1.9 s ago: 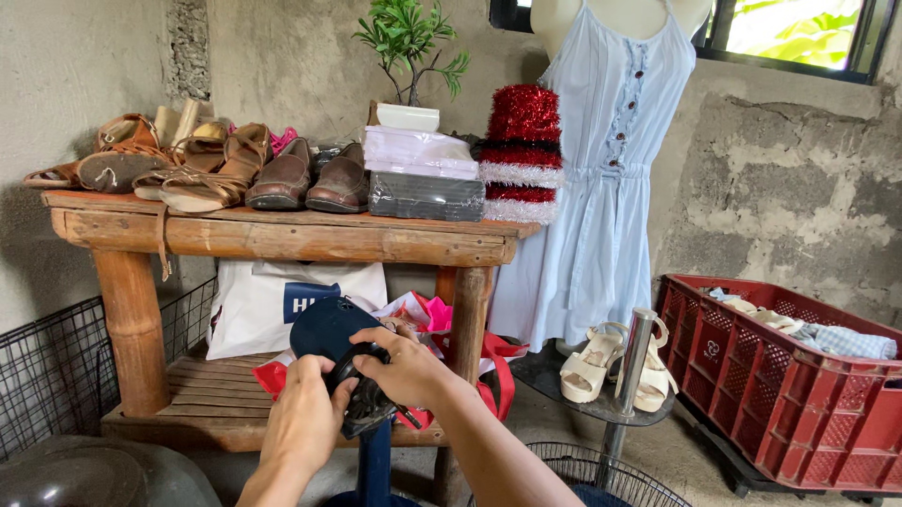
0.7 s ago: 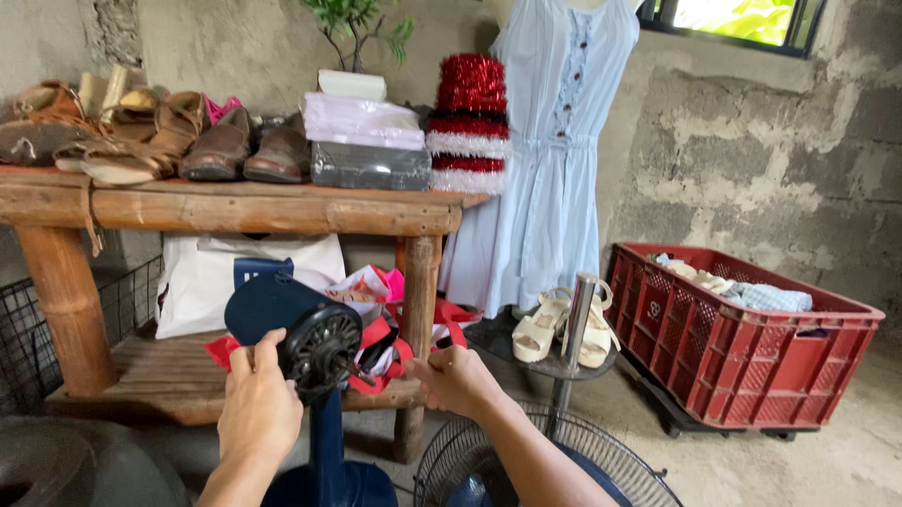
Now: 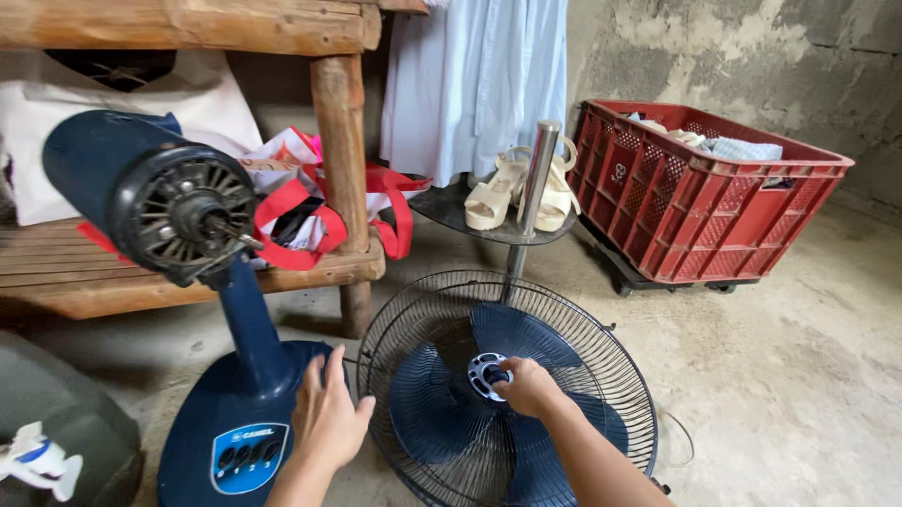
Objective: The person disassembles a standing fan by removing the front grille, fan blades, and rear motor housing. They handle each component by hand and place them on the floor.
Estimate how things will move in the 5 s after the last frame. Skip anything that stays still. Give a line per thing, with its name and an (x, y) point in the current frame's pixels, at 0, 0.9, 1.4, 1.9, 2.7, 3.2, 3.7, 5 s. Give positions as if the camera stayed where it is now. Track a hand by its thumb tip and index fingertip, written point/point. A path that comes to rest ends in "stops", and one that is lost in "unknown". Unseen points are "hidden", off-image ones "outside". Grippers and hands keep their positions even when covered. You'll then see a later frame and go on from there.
black wire rear fan grille: (500, 383) (518, 373) (568, 404) hidden hidden hidden hidden hidden
left hand: (370, 399)/(334, 345) (375, 435)/(361, 424) (339, 385)/(324, 373) (113, 361)/(114, 337) outside outside outside outside
right hand: (493, 387)/(501, 364) (485, 443)/(502, 397) (464, 402)/(489, 362) (302, 330)/(371, 305) (177, 292)/(237, 192) (161, 298)/(226, 198) (119, 301)/(182, 236) (110, 279)/(172, 254)

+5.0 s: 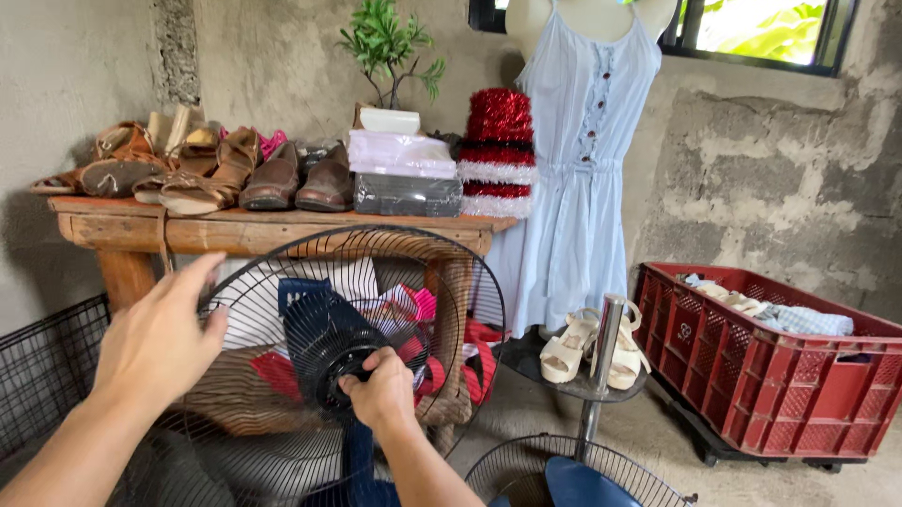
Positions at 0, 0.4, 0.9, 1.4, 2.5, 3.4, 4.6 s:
black wire rear fan grille: (335, 373) (356, 357) (326, 364) (327, 361) (370, 351) (341, 339) (332, 375)
black plastic lock nut: hidden hidden hidden hidden outside (424, 368) (379, 380)
left hand: (224, 309)/(214, 254) (316, 319)/(355, 302) (350, 371)/(367, 349) (352, 379)/(364, 356) (365, 380)/(365, 355) (361, 382)/(375, 348) (345, 392)/(371, 347)
right hand: (344, 380)/(374, 366) (362, 364)/(391, 351) (364, 367)/(380, 358) (393, 363)/(397, 367) outside (408, 388)/(425, 355) (356, 403)/(385, 368)

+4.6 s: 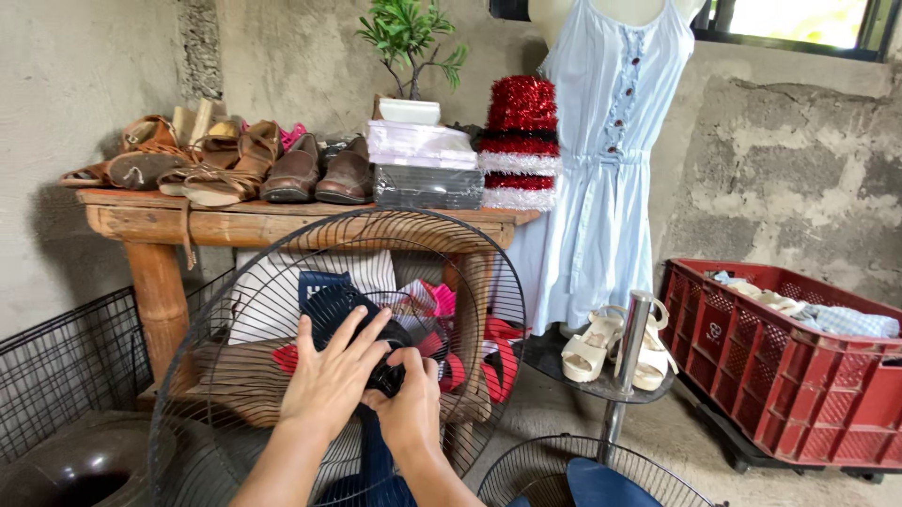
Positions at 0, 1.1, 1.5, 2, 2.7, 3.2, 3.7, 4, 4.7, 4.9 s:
left hand: (355, 386)/(380, 341) (342, 382)/(382, 333) (345, 375)/(379, 333) (345, 381)/(382, 333) (332, 380)/(382, 336) (336, 378)/(384, 336) (338, 374)/(382, 333) stops
right hand: (365, 398)/(395, 363) (356, 396)/(396, 360) (354, 377)/(399, 372) (351, 399)/(400, 361) (371, 364)/(406, 373) (374, 364)/(400, 364) (367, 364)/(401, 363) (385, 352)/(396, 372) (370, 371)/(397, 358) (370, 359)/(397, 361)

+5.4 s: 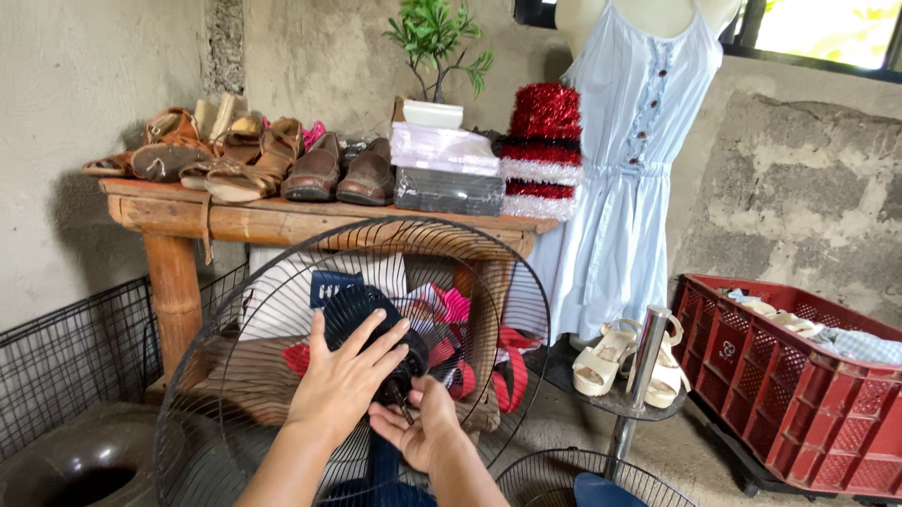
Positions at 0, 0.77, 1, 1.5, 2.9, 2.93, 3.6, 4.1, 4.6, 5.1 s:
black plastic lock nut: (395, 389) (393, 389) (392, 388) (395, 379) (399, 379) (398, 379) (400, 380) (397, 375) (402, 372) (393, 389)
left hand: (364, 383)/(401, 344) (353, 384)/(398, 344) (354, 383)/(399, 343) (349, 386)/(398, 343) (347, 375)/(399, 335) (347, 375)/(399, 336) (346, 382)/(396, 348) (355, 380)/(400, 344) (354, 383)/(399, 345) (342, 381)/(399, 340)
right hand: (415, 375)/(410, 389) (406, 366)/(404, 383) (417, 377)/(398, 396) (386, 380)/(415, 402) (394, 360)/(410, 396) (397, 360)/(407, 398) (387, 379)/(416, 391) (371, 389)/(401, 394) (388, 365)/(410, 400) (419, 392)/(425, 394)

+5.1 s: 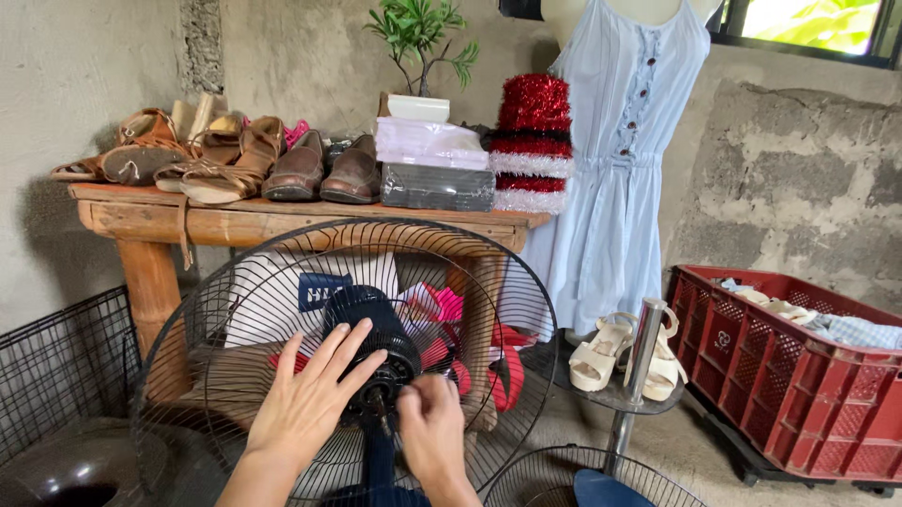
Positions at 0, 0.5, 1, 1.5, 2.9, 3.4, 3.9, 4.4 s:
right hand: (407, 392)/(414, 393) (367, 371)/(397, 376) (382, 383)/(405, 376) (356, 393)/(390, 376) (366, 376)/(389, 378) (371, 373)/(391, 389) (385, 371)/(385, 396) (389, 373)/(385, 394)

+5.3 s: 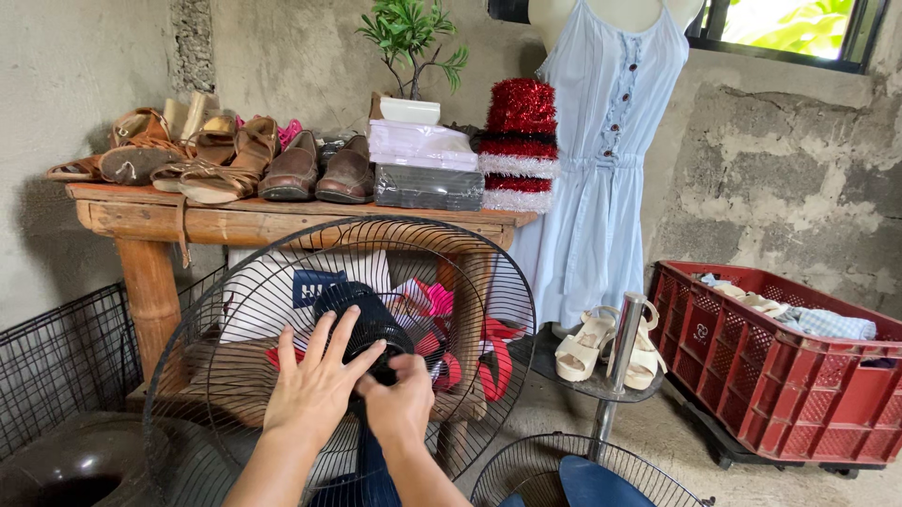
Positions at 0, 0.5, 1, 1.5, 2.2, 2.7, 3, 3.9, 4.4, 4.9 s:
black plastic lock nut: (382, 369) (382, 370) (375, 384) (377, 378) (377, 378) (367, 373) (367, 382) (366, 383) (369, 382) (361, 382)
left hand: (329, 379)/(380, 339) (328, 374)/(378, 339) (314, 381)/(378, 340) (324, 380)/(376, 339) (287, 284)/(337, 218) (250, 266)/(297, 218) (248, 271)/(294, 214) (256, 269)/(298, 207) (257, 269)/(302, 206) (254, 276)/(299, 209)
right hand: (362, 376)/(395, 367) (379, 360)/(399, 368) (395, 370)/(390, 381) (387, 369)/(392, 378) (394, 354)/(397, 368) (349, 373)/(392, 364) (379, 361)/(400, 377) (377, 360)/(390, 383) (383, 359)/(400, 371) (354, 402)/(365, 370)

